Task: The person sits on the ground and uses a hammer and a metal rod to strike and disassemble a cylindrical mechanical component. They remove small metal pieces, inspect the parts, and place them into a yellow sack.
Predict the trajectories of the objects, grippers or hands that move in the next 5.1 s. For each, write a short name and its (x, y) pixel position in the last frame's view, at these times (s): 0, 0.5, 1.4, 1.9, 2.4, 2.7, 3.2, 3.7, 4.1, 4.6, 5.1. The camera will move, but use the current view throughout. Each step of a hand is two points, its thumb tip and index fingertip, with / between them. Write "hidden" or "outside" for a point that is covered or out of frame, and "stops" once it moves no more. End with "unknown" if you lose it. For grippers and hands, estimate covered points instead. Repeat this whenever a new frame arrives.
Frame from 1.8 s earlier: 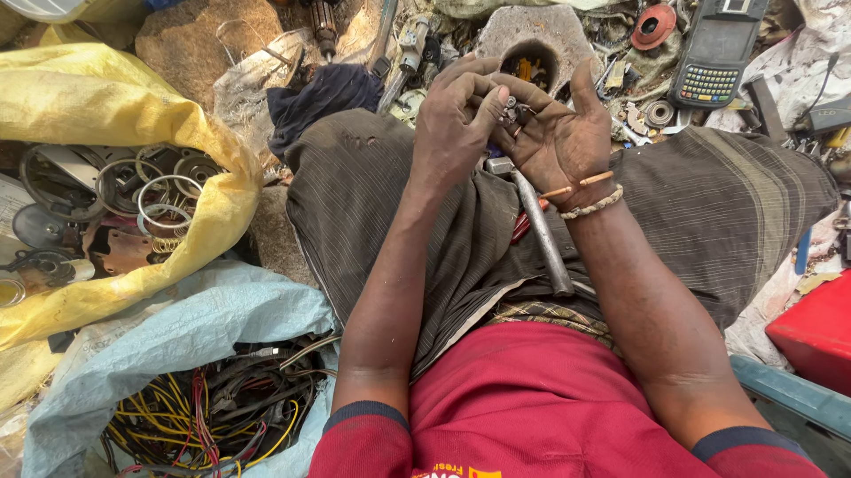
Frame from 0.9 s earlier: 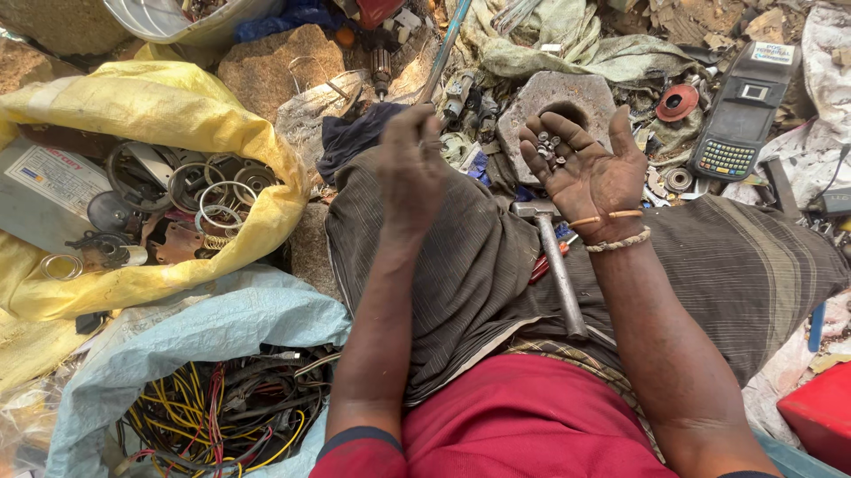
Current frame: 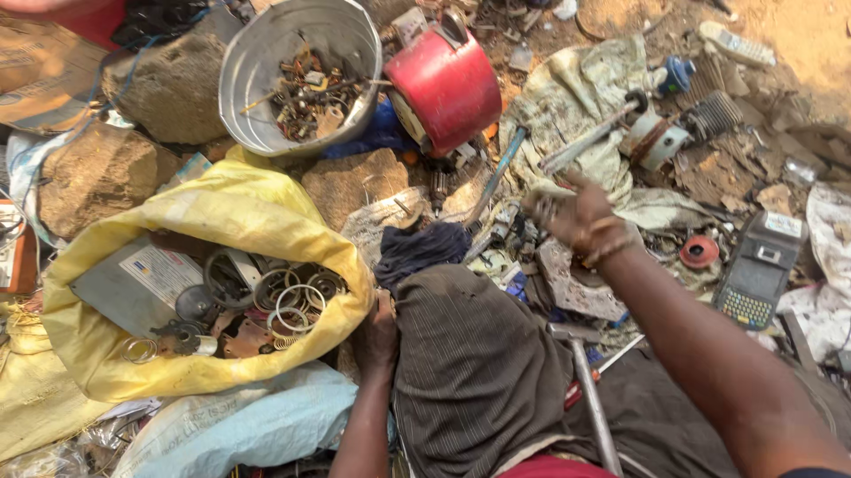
steel hammer: (589, 392) (589, 392) (589, 392) (589, 392) (589, 392) (577, 382) (565, 371) (589, 374) (717, 333) (706, 317) (582, 357)
cylindrical metal component: (504, 223) (504, 223) (504, 223) (504, 223) (499, 223) (547, 218) (582, 233) (611, 269) (619, 259) stops
left hand: (381, 307)/(381, 295) (377, 318)/(375, 302) (427, 414)/(413, 403) outside (506, 238)/(488, 229) (546, 236)/(539, 215) (584, 241)/(578, 231) (604, 283)/(601, 259) (612, 275)/(606, 250) (621, 274)/(607, 248) (563, 201)/(557, 203)
right hand: (569, 155)/(532, 177) (515, 171)/(482, 183) outside/(574, 466) outside/(585, 463) (605, 454)/(611, 437) (600, 404)/(606, 390) (568, 391)/(581, 363) (590, 371)/(586, 358) (665, 349)/(722, 329) (669, 335)/(708, 310) (588, 348)/(574, 347)

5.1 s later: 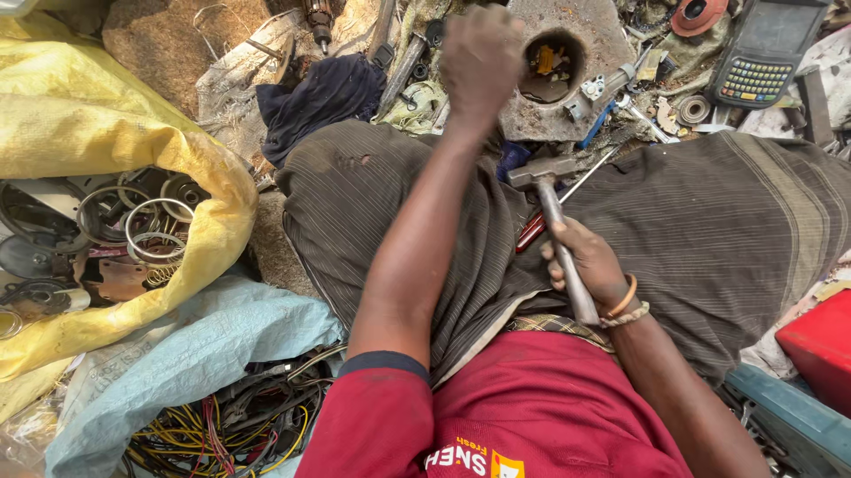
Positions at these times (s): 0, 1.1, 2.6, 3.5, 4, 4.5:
thick metal rod: (402, 74) (402, 74) (399, 11) (479, 23) (451, 11) (496, 13)
cylindrical metal component: (601, 90) (601, 96) (608, 90) (602, 62) (601, 81) (602, 98)
left hand: (509, 25)/(502, 30) outside (440, 23)/(426, 13) (497, 24)/(487, 10) (461, 13)/(453, 6) outside
right hand: (558, 224)/(543, 224) (582, 113)/(614, 75) (588, 108)/(621, 68) (636, 27)/(635, 17) (582, 58)/(601, 30) (600, 110)/(623, 77)

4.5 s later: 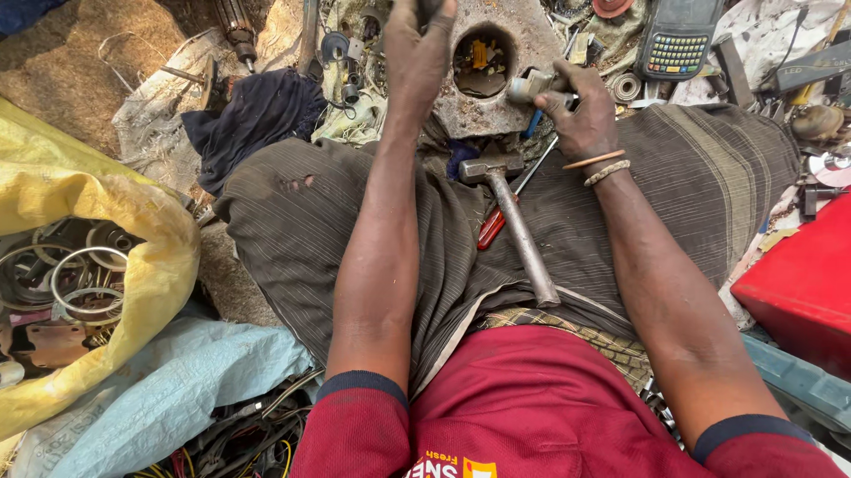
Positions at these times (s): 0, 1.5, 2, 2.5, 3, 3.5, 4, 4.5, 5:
steel hammer: (513, 219) (513, 219) (513, 219) (513, 219) (513, 219) (546, 225) (642, 124) (765, 91) (605, 106)
thick metal rod: (428, 16) (539, 37) (560, 40) (568, 66) (559, 65) (559, 63) (560, 63) (535, 43) (506, 25)
left hand: (448, 3)/outside (563, 61)/(555, 68) (588, 61)/(540, 70) (581, 62)/(561, 56) (570, 60)/(555, 50) (567, 55)/(546, 68) (573, 43)/(553, 54) (538, 24)/(527, 49) (529, 26)/(514, 61)
right hand: (538, 104)/(554, 69) (533, 94)/(538, 78) (540, 90)/(543, 76) (547, 96)/(548, 78) (524, 185)/(547, 172) (529, 239)/(538, 206) (602, 170)/(623, 166) (702, 123)/(703, 137) (559, 88)/(570, 64)

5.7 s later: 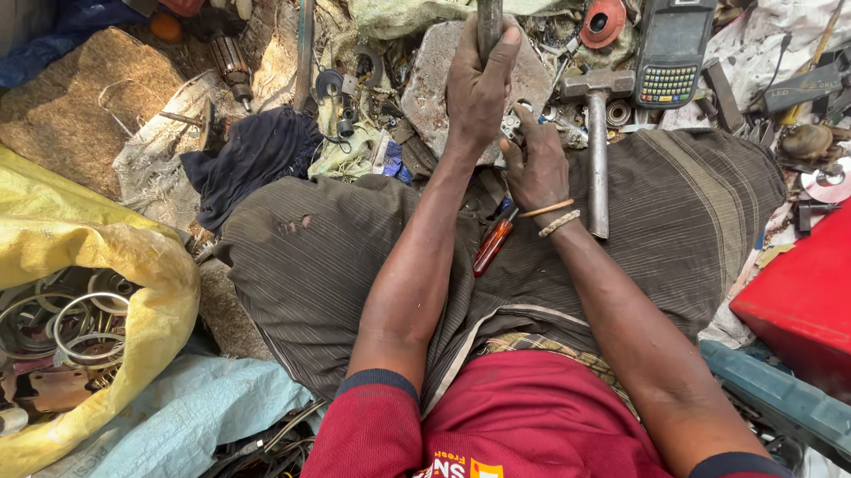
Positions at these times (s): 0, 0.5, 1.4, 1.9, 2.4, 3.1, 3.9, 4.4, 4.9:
steel hammer: (598, 143) (598, 143) (598, 143) (598, 143) (598, 143) (617, 146) (825, 220) (652, 151) (601, 148)
thick metal rod: (489, 33) (495, 72) (518, 82) (532, 107) (538, 113) (540, 113) (556, 109) (485, 87) (478, 88)
cylindrical metal component: (519, 119) (528, 124) (535, 132) (541, 147) (542, 150) hidden hidden (521, 118) (520, 111)
left hand: (511, 35)/(515, 34) (533, 55)/(515, 100) (556, 77)/(554, 94) (569, 98)/(554, 104) (563, 103)/(558, 94) (555, 100)/(555, 109) (568, 100)/(557, 110) (510, 76)/(510, 99) (509, 74)/(515, 97)
right hand: (504, 144)/(520, 102) (513, 138)/(530, 106) (515, 137)/(539, 101) (523, 140)/(543, 109) (531, 147)/(566, 95) (597, 151)/(621, 112) (848, 223)/(820, 204) (646, 139)/(632, 164) (504, 158)/(543, 83)

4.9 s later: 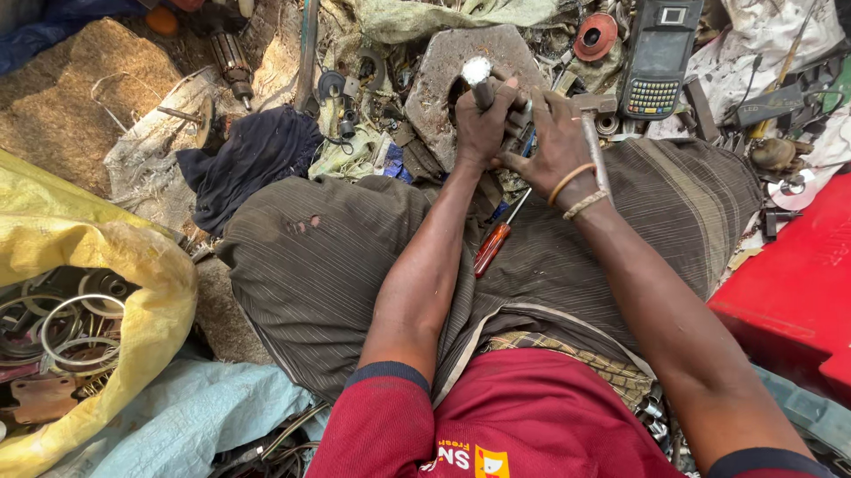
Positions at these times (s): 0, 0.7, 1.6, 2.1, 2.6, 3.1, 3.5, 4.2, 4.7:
steel hammer: (594, 153) (594, 153) (594, 153) (594, 153) (594, 153) (595, 160) (673, 148) (724, 226) (796, 266)
thick metal rod: (481, 93) (484, 75) (513, 86) (527, 98) (527, 112) (543, 117) (548, 117) (555, 113) (528, 103)
cylindrical metal component: (520, 117) (528, 132) (534, 135) (538, 136) hidden hidden hidden hidden hidden
left hand: (511, 81)/(516, 103) (514, 62)/(498, 104) (552, 79)/(537, 111) (562, 95)/(547, 115) (561, 108)/(549, 113) (549, 113)/(547, 116) (562, 111)/(551, 113) (571, 110)/(557, 118) (556, 90)/(543, 118)
right hand: (503, 162)/(542, 91) (506, 149)/(530, 99) (510, 150)/(527, 114) (514, 145)/(527, 99) (519, 133)/(561, 67) (569, 151)/(588, 155) (639, 172)/(657, 154) (661, 211)/(679, 177) (813, 216)/(797, 198)

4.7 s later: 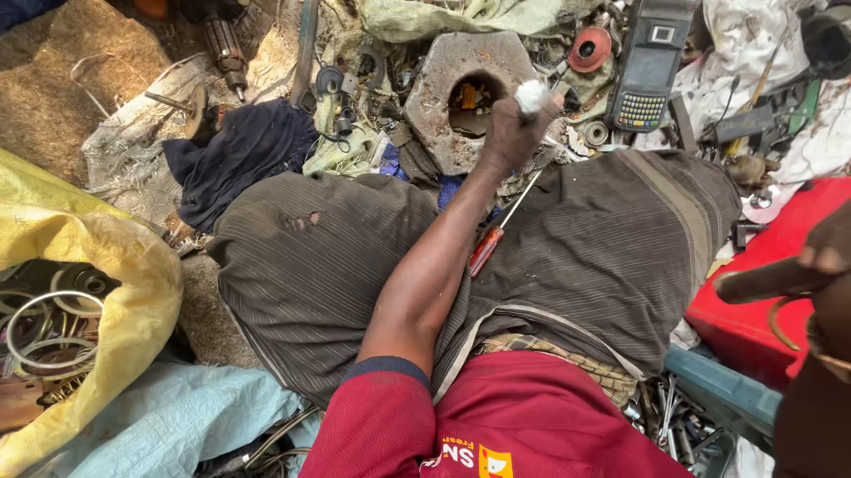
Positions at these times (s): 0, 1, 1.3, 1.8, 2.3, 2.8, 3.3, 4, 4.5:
steel hammer: (798, 276) (683, 244) (673, 245) (682, 207) (844, 433) (675, 197) (575, 169) stops
thick metal rod: (528, 110) (504, 95) (517, 99) (546, 128) (556, 124) (523, 110) (500, 97) (491, 88) (510, 93)
left hand: (556, 99)/(541, 126) (543, 98)/(526, 125) (553, 102)/(527, 130) (559, 123)/(554, 130) (565, 117)/(554, 129) (548, 102)/(534, 121) (537, 95)/(532, 116) (528, 85)/(523, 107) (549, 94)/(540, 113)
right hand: (814, 229)/(796, 212) (660, 248)/(657, 247) (653, 250)/(647, 247) (653, 225)/(658, 214) (753, 254)/(762, 214) (643, 210)/(650, 216) (538, 160)/(578, 116) (491, 168)/(542, 106) (501, 160)/(542, 110)

